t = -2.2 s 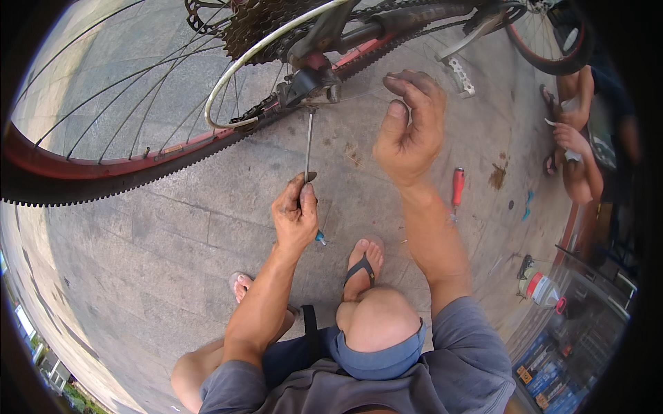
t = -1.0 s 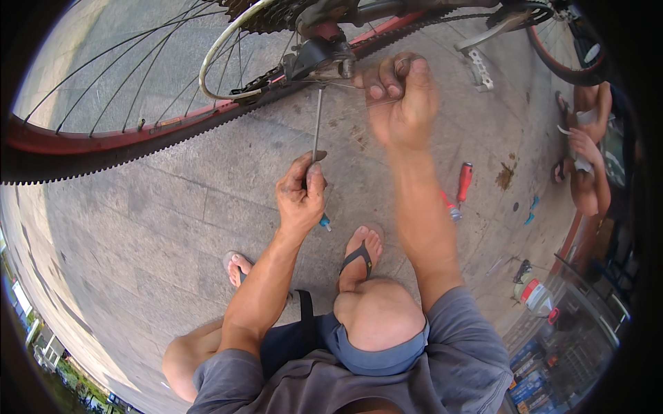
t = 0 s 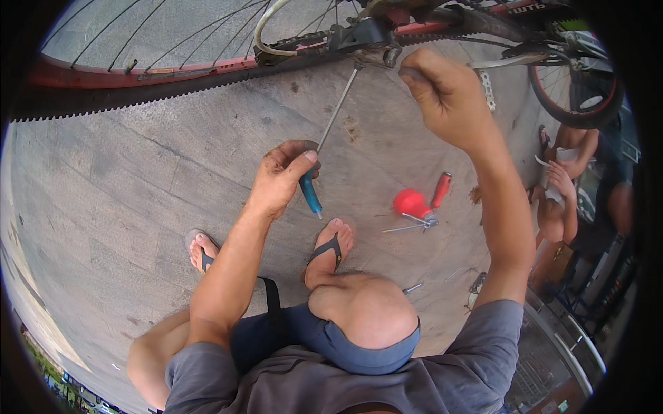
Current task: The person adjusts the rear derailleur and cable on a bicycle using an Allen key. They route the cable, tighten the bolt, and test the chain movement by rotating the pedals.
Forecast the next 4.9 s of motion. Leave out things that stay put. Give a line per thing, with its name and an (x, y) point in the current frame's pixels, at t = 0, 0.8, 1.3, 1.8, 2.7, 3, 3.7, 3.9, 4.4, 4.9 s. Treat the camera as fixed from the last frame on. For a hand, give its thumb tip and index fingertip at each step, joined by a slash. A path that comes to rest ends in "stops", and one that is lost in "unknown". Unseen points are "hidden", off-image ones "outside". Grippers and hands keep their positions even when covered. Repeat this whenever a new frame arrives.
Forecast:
teal T-handle Allen key: (311, 166) (323, 169) (305, 160) (311, 165) (312, 168) (322, 174) (324, 166) (338, 167) (351, 182) (332, 181)
rear derailleur: (368, 38) (384, 40) (385, 41) (387, 40) (398, 45) (395, 42) (398, 48) (398, 47) (402, 49) (404, 51)
thin steel shift cable: (400, 68) (410, 69) (411, 69) (414, 67) hidden hidden hidden hidden hidden hidden
left hand: (310, 154)/(314, 146) (300, 157)/(321, 163) (272, 158)/(291, 157) (297, 176)/(304, 162) (309, 188)/(300, 172) (288, 181)/(303, 176) (316, 189)/(305, 169) (281, 181)/(311, 173) (322, 179)/(352, 199) (325, 195)/(326, 200)
right hand: (404, 76)/(408, 70) (404, 77)/(422, 64) (407, 77)/(421, 66) (407, 75)/(423, 65) (413, 77)/(430, 67) (414, 77)/(429, 66) (416, 79)/(430, 70) (417, 77)/(431, 68) (422, 76)/(434, 71) (422, 80)/(425, 63)

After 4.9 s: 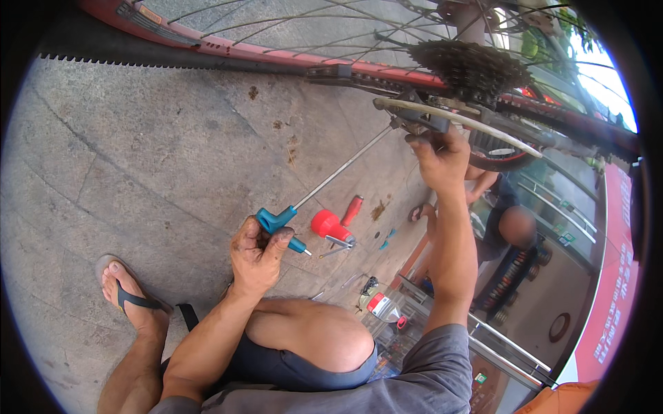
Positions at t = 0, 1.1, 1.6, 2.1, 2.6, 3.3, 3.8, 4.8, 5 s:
teal T-handle Allen key: (290, 212) (293, 209) (304, 215) (301, 216) (286, 212) (290, 196) (284, 207) (268, 210) (266, 208)
rear derailleur: (421, 119) (419, 117) (421, 118) (422, 119) (421, 117) (418, 116) (415, 113) (409, 103) (411, 104)
left hand: (287, 228)/(279, 230) (287, 228)/(271, 205) (247, 211)/(291, 214) (268, 207)/(315, 250) (277, 236)/(292, 224) (278, 170)/(303, 207) (274, 186)/(279, 217) (265, 192)/(263, 214) (265, 197)/(258, 217)
right hand: (411, 139)/(415, 124) (405, 139)/(414, 120) (407, 139)/(412, 125) (408, 139)/(409, 132) (400, 137)/(404, 125) (407, 137)/(406, 132) (397, 132)/(405, 117) (385, 120)/(405, 107) (383, 118)/(404, 105)

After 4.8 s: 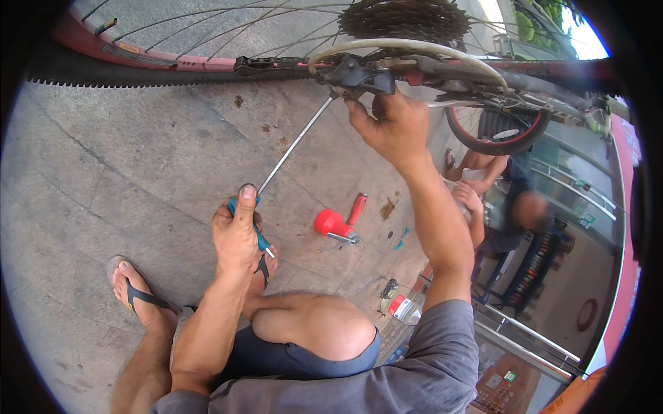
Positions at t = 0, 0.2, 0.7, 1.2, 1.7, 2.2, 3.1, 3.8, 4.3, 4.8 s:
teal T-handle Allen key: (253, 202) (250, 200) (235, 194) (256, 184) (235, 189) (272, 175) (281, 191) (298, 112) (300, 114) (295, 106)
rear derailleur: (360, 78) (361, 78) (356, 75) (360, 77) (360, 77) (360, 77) (350, 68) (337, 59) (342, 61) (344, 62)
left hand: (247, 185)/(250, 208) (246, 188)/(244, 210) (233, 185)/(228, 202) (241, 173)/(257, 194) (223, 185)/(241, 199) (261, 179)/(237, 163) (381, 79)/(349, 55) (376, 61)/(342, 35) (375, 62)/(345, 37) (371, 63)/(341, 44)
right hand: (352, 104)/(368, 87) (349, 102)/(366, 85) (339, 97)/(358, 81) (355, 119)/(373, 92) (305, 223)/(310, 199) (275, 196)/(278, 174) (274, 195)/(290, 178) (298, 111)/(296, 101) (302, 102)/(309, 101) (303, 92)/(298, 90)

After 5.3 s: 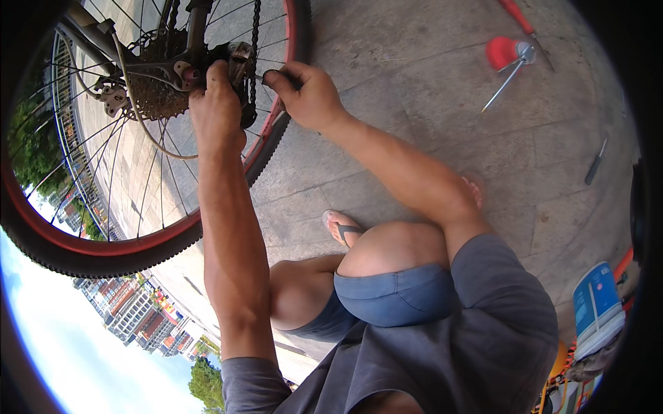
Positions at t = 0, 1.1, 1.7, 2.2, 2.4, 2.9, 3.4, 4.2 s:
teal T-handle Allen key: (282, 81) (288, 113) (289, 115) (276, 131) (278, 132) (288, 126) (301, 109) (311, 74)
left hand: (221, 62)/(230, 70) (221, 61)/(228, 73) (285, 176)/(290, 173) (258, 144)/(250, 130) (228, 82)/(226, 72) (217, 60)/(225, 66) (211, 64)/(221, 72) (209, 66)/(222, 71)
right hand: (266, 80)/(274, 84) (270, 66)/(271, 95) (277, 70)/(276, 70) (268, 107)/(275, 65) (271, 100)/(274, 68) (279, 90)/(270, 72) (281, 70)/(285, 74) (288, 49)/(296, 77)

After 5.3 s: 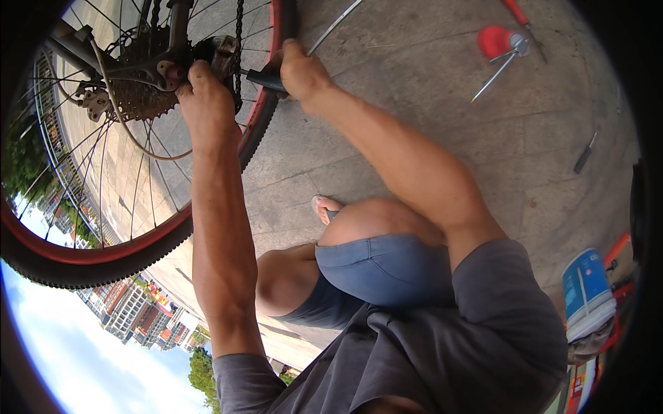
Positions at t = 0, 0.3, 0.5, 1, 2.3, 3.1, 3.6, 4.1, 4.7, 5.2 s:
teal T-handle Allen key: (285, 75) (284, 80) (285, 80) (289, 85) (400, 145) stops
rear derailleur: (219, 59) (219, 60) (219, 59) (219, 60) (233, 50) (228, 60) (254, 37) (240, 41) (224, 65) (215, 66)
left hand: (196, 61)/(206, 69) (197, 63)/(205, 72) (198, 63)/(204, 71) (203, 68)/(203, 69) (250, 96)/(250, 94) (256, 99)/(253, 95) (244, 105)/(245, 89) (251, 88)/(286, 89) (223, 104)/(261, 88) (326, 114)/(338, 112)
right hand: (285, 41)/(268, 64) (284, 55)/(266, 73) (281, 59)/(267, 79) (280, 58)/(264, 86) (316, 4)/outside (322, 11)/(314, 6) (284, 26)/outside (292, 30)/outside (342, 28)/(332, 5) (405, 20)/(390, 17)

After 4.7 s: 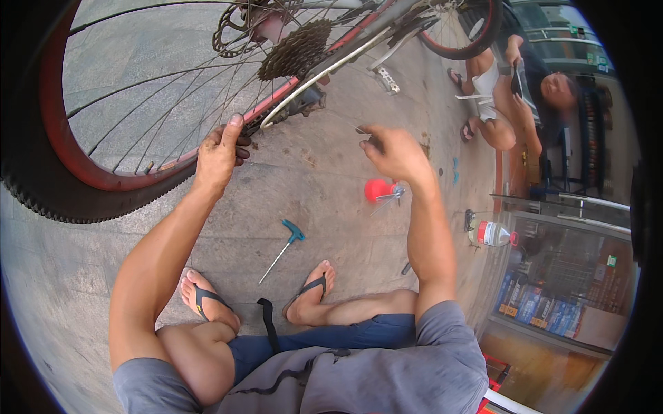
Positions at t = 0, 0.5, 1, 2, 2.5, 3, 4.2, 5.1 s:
mountain bike with red rims: (321, 52) (321, 52) (321, 52) (321, 52) (321, 52) (321, 52) (321, 52) outside
thin steel shift cable: (342, 118) (342, 118) (342, 118) (307, 126) (312, 115) hidden hidden hidden
left hand: (234, 116)/(243, 133) (276, 188)/(274, 192) (292, 173)/(287, 173) (284, 176)/(282, 185) (277, 177)/(274, 184) (209, 329)/(201, 321) (333, 333)/(300, 326) outside/(229, 400)
right hand: (367, 146)/(364, 131) (379, 160)/(366, 153) (371, 126)/(388, 105) (315, 158)/(313, 156) (351, 124)/(365, 95) (409, 324)/(409, 312) (521, 194)/(506, 179) unknown

